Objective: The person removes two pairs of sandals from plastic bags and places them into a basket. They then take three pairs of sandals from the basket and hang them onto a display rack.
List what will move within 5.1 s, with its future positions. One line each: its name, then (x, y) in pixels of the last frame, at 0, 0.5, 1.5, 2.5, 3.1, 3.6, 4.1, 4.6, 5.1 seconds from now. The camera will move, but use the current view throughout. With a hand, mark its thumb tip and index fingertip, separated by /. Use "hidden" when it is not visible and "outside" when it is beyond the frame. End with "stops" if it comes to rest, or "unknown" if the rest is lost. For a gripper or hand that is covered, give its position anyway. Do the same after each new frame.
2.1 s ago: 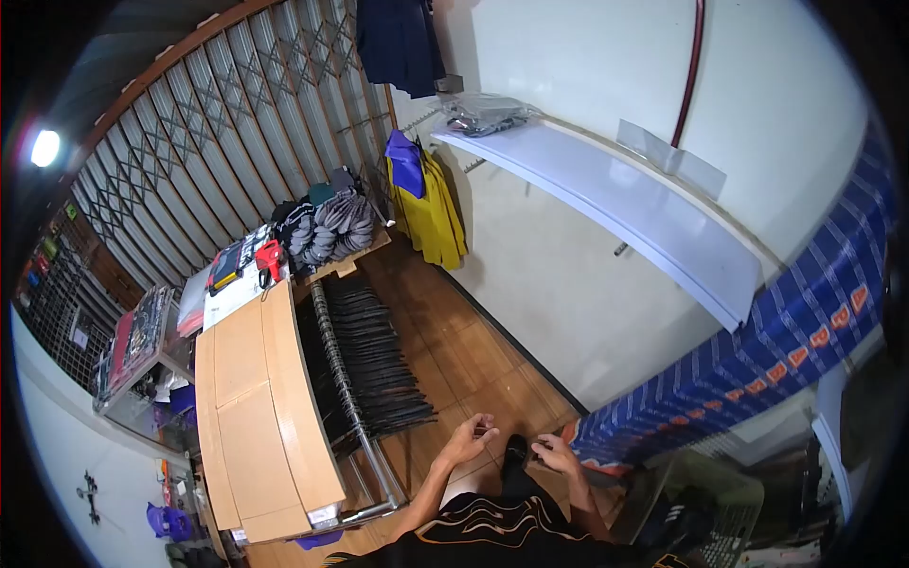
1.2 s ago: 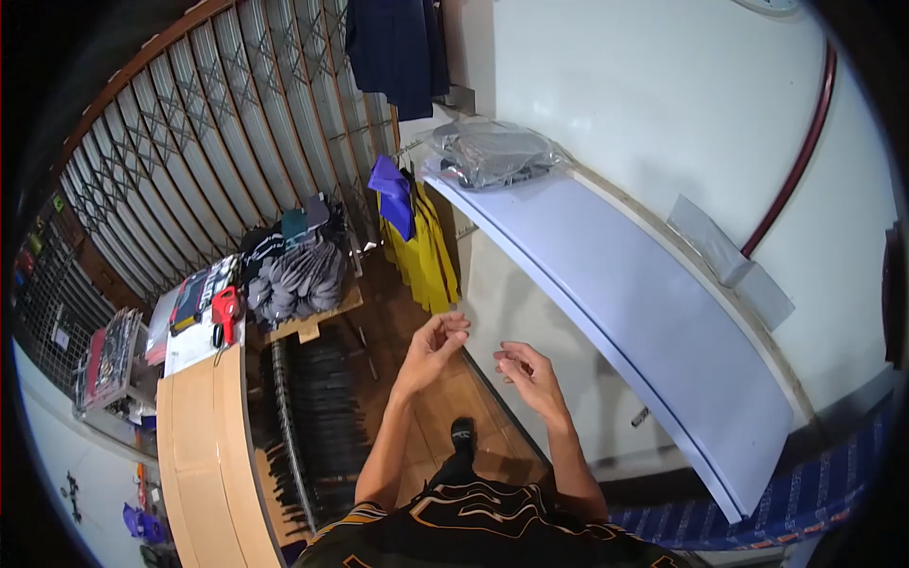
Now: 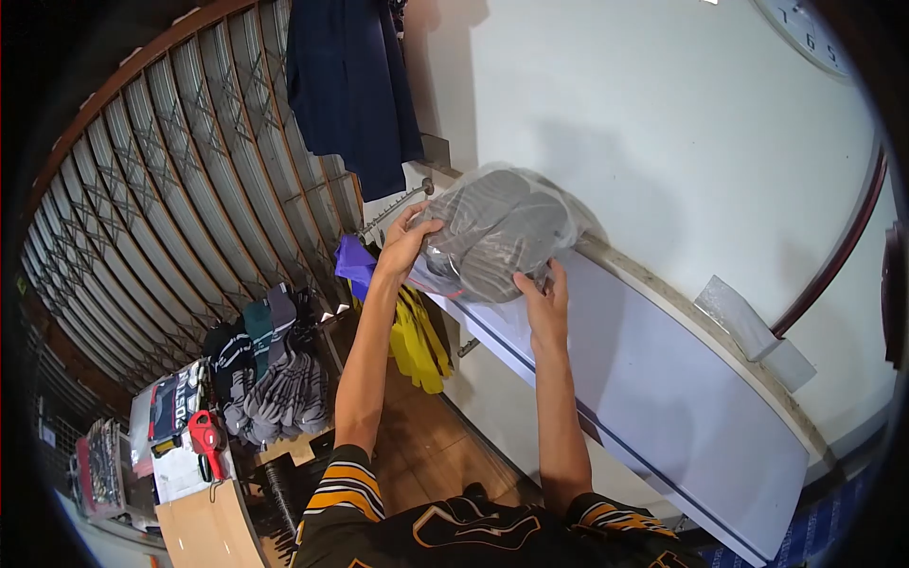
pair of gray slide sandals: (493, 236) (537, 402) outside outside outside outside stops
clear plastic zip bag: (490, 239) (536, 399) outside outside outside outside outside outside outside
left hand: (440, 222)/(434, 205) (403, 498)/(427, 412) outside unknown
right hand: (518, 273)/(544, 258) (659, 432)/(631, 387) outside outside outside outside outside outside outside

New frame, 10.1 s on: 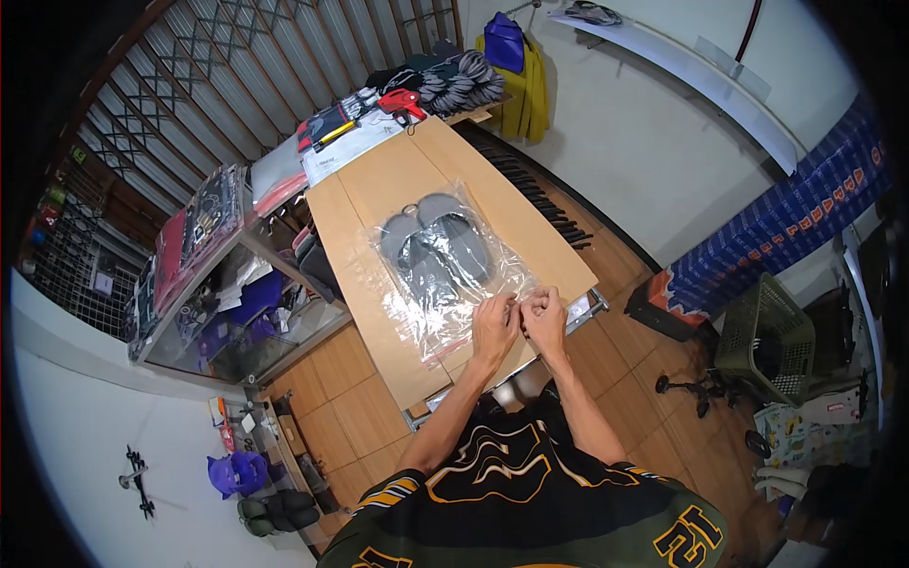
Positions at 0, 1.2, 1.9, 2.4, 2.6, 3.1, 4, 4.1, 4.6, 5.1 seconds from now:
pair of gray slide sandals: (436, 248) (436, 248) (436, 248) (436, 248) (436, 248) (436, 248) (433, 265) (437, 279) (457, 309) (483, 327)
clear plastic zip bag: (449, 271) (449, 272) (450, 269) (448, 269) (445, 266) (446, 271) (450, 290) (453, 302) (477, 328) (424, 254)
left hand: (517, 306)/(514, 299) (490, 323)/(485, 309) (458, 326)/(451, 315) (452, 346)/(441, 330) (418, 332)/(407, 321) (452, 351)/(444, 348) (375, 332)/(367, 324) (365, 299)/(357, 293) (416, 238)/(415, 243) (350, 169)/(343, 176)
right hand: (530, 298)/(537, 295) (518, 310)/(537, 292) (519, 313)/(539, 293) (516, 313)/(538, 291) (516, 314)/(537, 292) (487, 329)/(495, 324) (418, 288)/(426, 261) (424, 305)/(433, 279) (448, 340)/(454, 312) (484, 367)/(489, 339)

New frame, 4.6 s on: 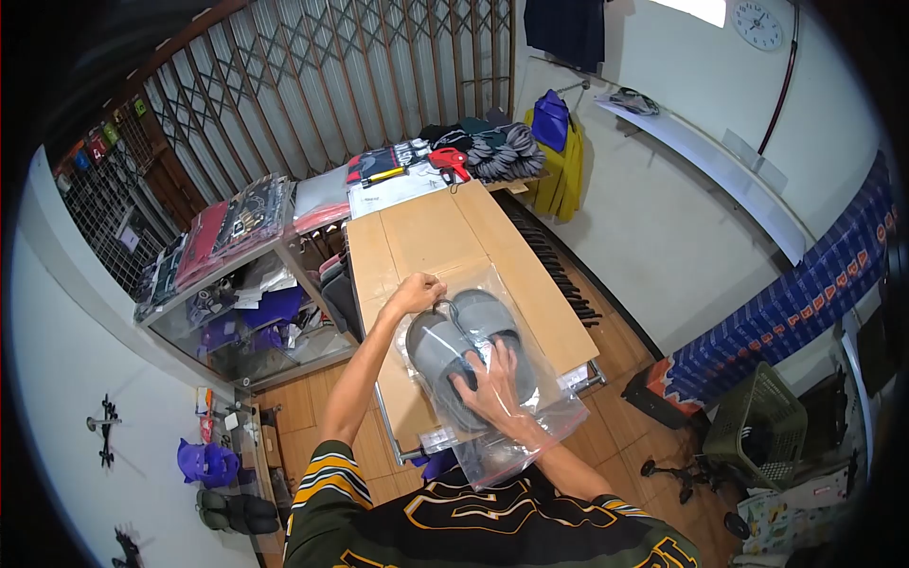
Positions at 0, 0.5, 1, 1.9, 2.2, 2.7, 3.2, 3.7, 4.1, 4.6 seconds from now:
pair of gray slide sandals: (469, 355) (489, 376) (485, 364) (495, 364) stops
clear plastic zip bag: (483, 375) (450, 300) (399, 228) (208, 482) (199, 515) (191, 437) (161, 366) (176, 306) (182, 258) (225, 189)
left hand: (444, 285)/(441, 291) (403, 210)/(395, 215) (341, 119)/(329, 127) (167, 471)/(160, 470) (166, 489)/(158, 487) (145, 414)/(145, 410) (165, 337)/(158, 327) (191, 289)/(188, 275) (207, 249)/(209, 248) (232, 179)/(236, 180)
right hand: (457, 378)/(467, 355) (483, 409)/(493, 385) (480, 391)/(490, 367) (250, 465)/(254, 408) (204, 441)/(206, 443) (212, 338)/(218, 342) (178, 344)/(180, 328) (193, 274)/(198, 272) (206, 248)/(214, 240) (299, 179)/(302, 183)

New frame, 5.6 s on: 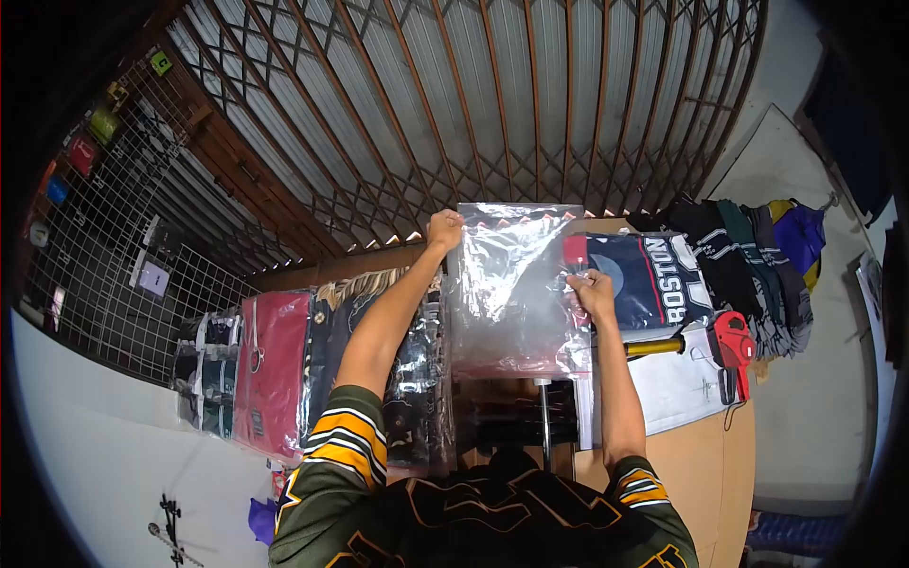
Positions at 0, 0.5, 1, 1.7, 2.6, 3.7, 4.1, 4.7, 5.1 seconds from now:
clear plastic zip bag: (517, 291) (505, 294) (505, 293) (504, 293) (506, 324) stops
left hand: (460, 219)/(459, 220) (513, 288)/(510, 258) (486, 386)/(498, 344) (483, 396)/(504, 349) (411, 565)/(428, 540) outside outside outside outside
right hand: (569, 276)/(573, 280) (549, 264)/(557, 260) (526, 320)/(533, 299) (528, 342)/(544, 321) (481, 523)/(490, 515) outside outside outside outside

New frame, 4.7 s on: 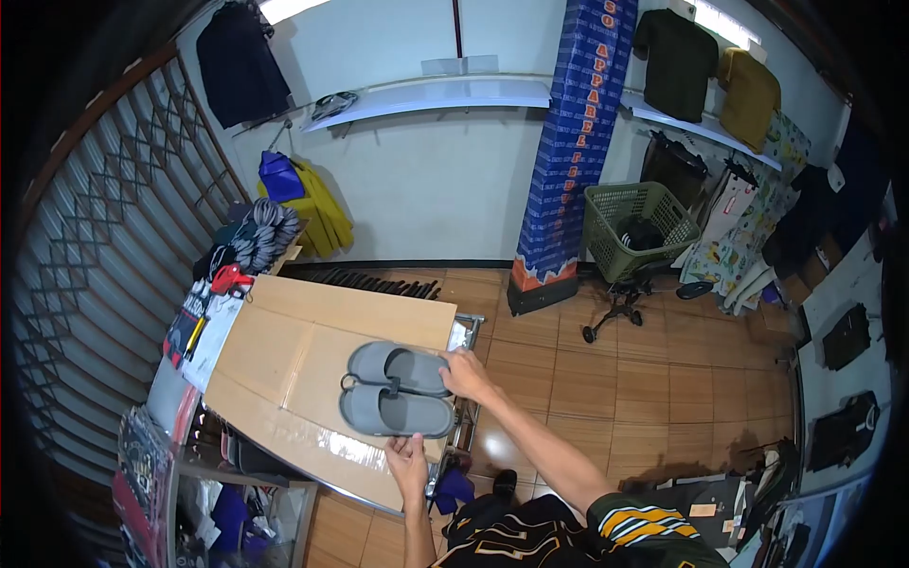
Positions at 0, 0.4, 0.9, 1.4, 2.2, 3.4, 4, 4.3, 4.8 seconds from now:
pair of gray slide sandals: (396, 390) (431, 364) (595, 268) (642, 223) (628, 233) (617, 227) (617, 227) (617, 227) hidden
left hand: (417, 436)/(396, 435) (447, 412)/(414, 407) (589, 311)/(574, 295) (634, 247)/(620, 236) (621, 247)/(611, 245) (625, 229)/(620, 228) (505, 249)/(495, 254) (489, 239)/(481, 245) (429, 161)/(421, 162)
right hand: (445, 370)/(442, 354) (489, 357)/(485, 345) (642, 292)/(642, 284) (674, 245)/(675, 242) (649, 244)/(650, 244) (627, 229)/(627, 225) (538, 223)/(534, 221) (511, 218)/(507, 216) (459, 174)/(455, 174)

